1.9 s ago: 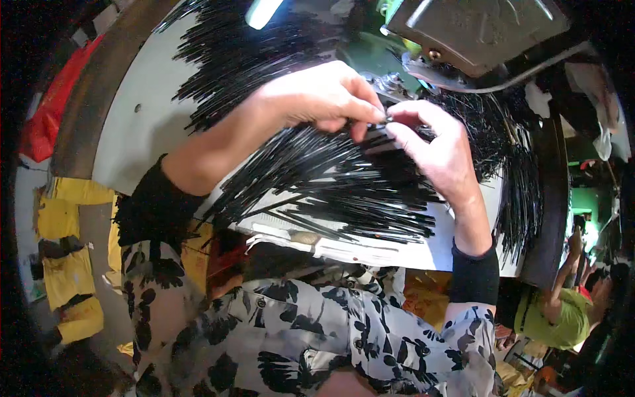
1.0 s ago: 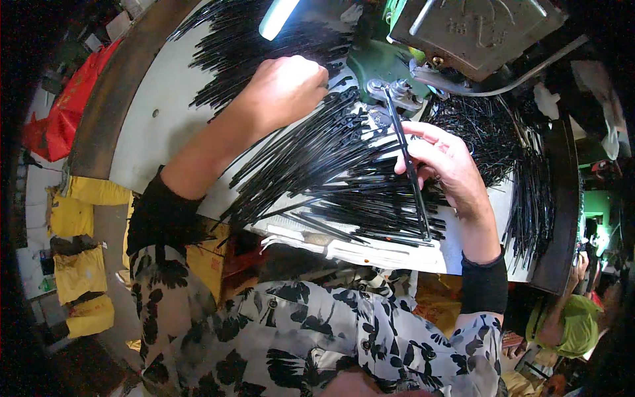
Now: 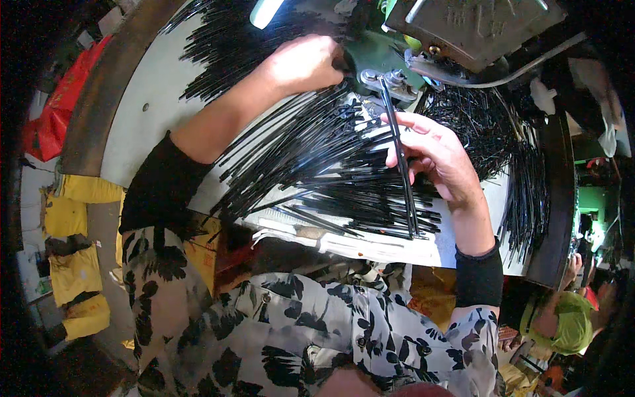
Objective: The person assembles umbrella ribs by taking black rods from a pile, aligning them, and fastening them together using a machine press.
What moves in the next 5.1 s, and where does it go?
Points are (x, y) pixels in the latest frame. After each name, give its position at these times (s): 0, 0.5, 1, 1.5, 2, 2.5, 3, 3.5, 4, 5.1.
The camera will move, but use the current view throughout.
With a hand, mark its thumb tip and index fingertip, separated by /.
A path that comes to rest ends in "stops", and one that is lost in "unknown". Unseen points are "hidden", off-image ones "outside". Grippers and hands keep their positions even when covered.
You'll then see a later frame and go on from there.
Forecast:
thin black rib rod: hidden hidden hidden hidden (355, 119) (354, 129) (353, 140) (352, 150) (351, 149) (348, 146)
left hand: (341, 73)/(342, 61) (363, 79)/(352, 79) (383, 90)/(386, 84) (389, 88)/(390, 82) (401, 80)/(395, 71) (400, 79)/(386, 78) (401, 79)/(382, 87) (397, 86)/(392, 86) (400, 79)/(392, 85) (399, 77)/(386, 90)
right hand: (406, 134)/(387, 121) (400, 137)/(387, 133) (395, 144)/(384, 127) (399, 140)/(387, 125) (408, 122)/(395, 111) (405, 123)/(394, 114) (406, 122)/(396, 116) (405, 118)/(397, 113) (407, 113)/(396, 106) (407, 103)/(396, 102)

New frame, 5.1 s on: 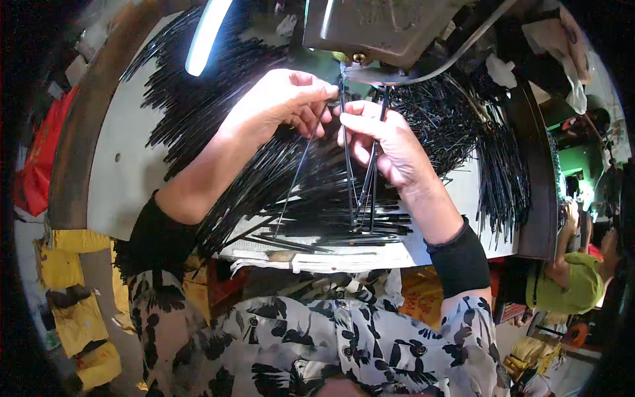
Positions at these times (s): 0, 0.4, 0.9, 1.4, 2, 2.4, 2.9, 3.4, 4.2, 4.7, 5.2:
black folding umbrella rib assembly: (359, 164) (365, 163) (405, 192) (534, 202) hidden hidden hidden hidden hidden hidden hidden
thin black rib rod: (300, 167) (311, 168) (264, 152) (269, 150) (270, 153) (269, 155) (268, 154) (264, 157) (269, 155) (270, 153) (269, 148)
left hand: (337, 88)/(328, 103) (345, 89)/(333, 106) (329, 96)/(320, 112) (336, 101)/(327, 115) (334, 108)/(326, 119) (337, 110)/(328, 121) (338, 108)/(329, 121) (337, 113)/(328, 123) (338, 114)/(329, 125) (335, 113)/(327, 122) (328, 106)/(321, 116)
right hand: (350, 112)/(341, 113) (355, 112)/(345, 118) (389, 157)/(366, 154) (537, 168)/(540, 163) (505, 122)/(506, 118) (506, 125)/(507, 121) (513, 147)/(512, 139) (493, 123)/(491, 118) (513, 146)/(516, 139) (537, 166)/(538, 157) (539, 202)/(543, 192)

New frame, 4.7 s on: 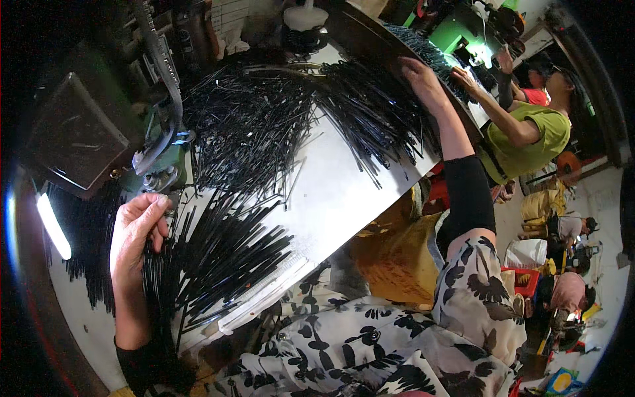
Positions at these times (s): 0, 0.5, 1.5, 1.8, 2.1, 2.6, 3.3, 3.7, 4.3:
right hand: (400, 69)/(397, 59) (426, 98)/(424, 86) (419, 137)/(427, 128) (426, 139)/(435, 137) (421, 135)/(430, 136) (426, 137)/(433, 132) (421, 118)/(431, 122) (438, 123)/(441, 120) (368, 93)/(373, 75)

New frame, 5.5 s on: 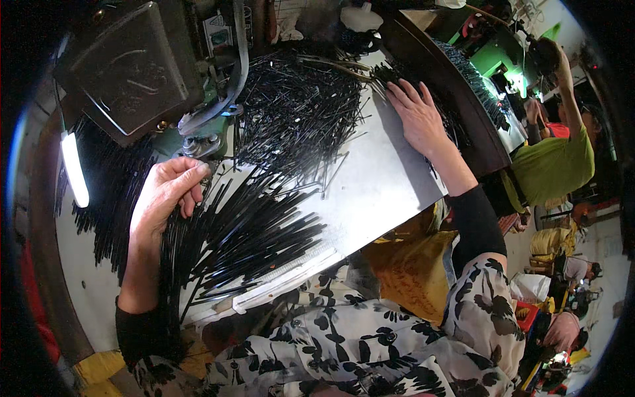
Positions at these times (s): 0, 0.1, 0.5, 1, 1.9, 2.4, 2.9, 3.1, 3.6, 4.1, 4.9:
pile of assembled black ribs: (429, 117) (431, 117) (431, 117) (417, 111) stops
right hand: (408, 111)/(392, 88) (405, 109)/(390, 88) (393, 100)/(388, 86) (368, 101)/(361, 80) (337, 137)/(324, 115) (289, 137)/(281, 123) (338, 133)/(334, 120) (359, 153)/(359, 143) (349, 155)/(349, 149) (330, 156)/(331, 148) (297, 115)/(301, 109)

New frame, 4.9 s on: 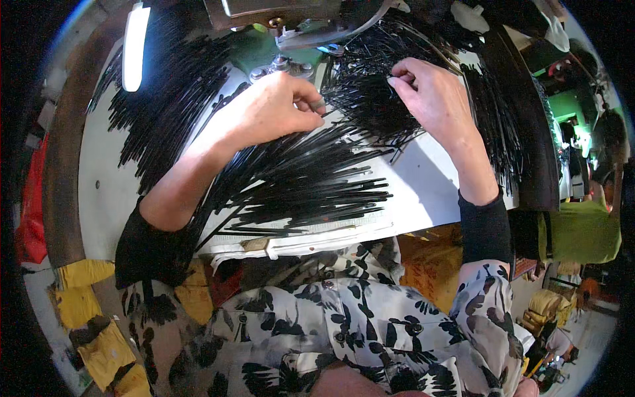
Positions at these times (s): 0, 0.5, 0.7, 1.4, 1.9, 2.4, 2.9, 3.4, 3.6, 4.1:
left hand: (318, 119)/(312, 110) (312, 123)/(304, 117) (296, 120)/(298, 109) (280, 105)/(279, 97) (267, 101)/(267, 92) (268, 108)/(269, 97) (263, 118)/(266, 107) (250, 107)/(254, 97) (248, 106)/(252, 95) (240, 100)/(246, 93)
right hand: (395, 80)/(398, 77) (353, 77)/(346, 72) (337, 88)/(329, 78) (336, 96)/(337, 89) (322, 99)/(314, 90) (314, 108)/(306, 100) (298, 112)/(306, 107) (297, 110)/(306, 103) (289, 111)/(304, 103) (281, 109)/(300, 105)

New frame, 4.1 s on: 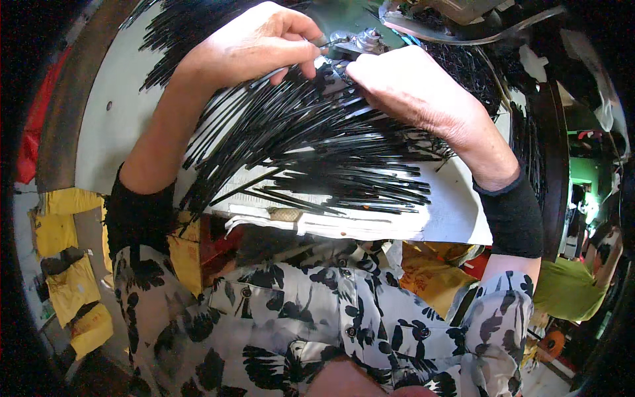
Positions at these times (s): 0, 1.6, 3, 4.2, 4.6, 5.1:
thin black rib rod: hidden hidden (293, 99) (293, 85) stops
short black link strut: hidden (406, 94) (391, 69) (395, 51) (392, 53) (399, 49)
left hand: (318, 53)/(318, 50) (340, 70)/(341, 59) (365, 49)/(361, 56) (372, 29)/(366, 41) stops
right hand: (354, 80)/(370, 83) (428, 107)/(418, 100) (400, 78)/(392, 72) (400, 54)/(394, 51) (401, 58)/(391, 53) (420, 60)/(406, 55)

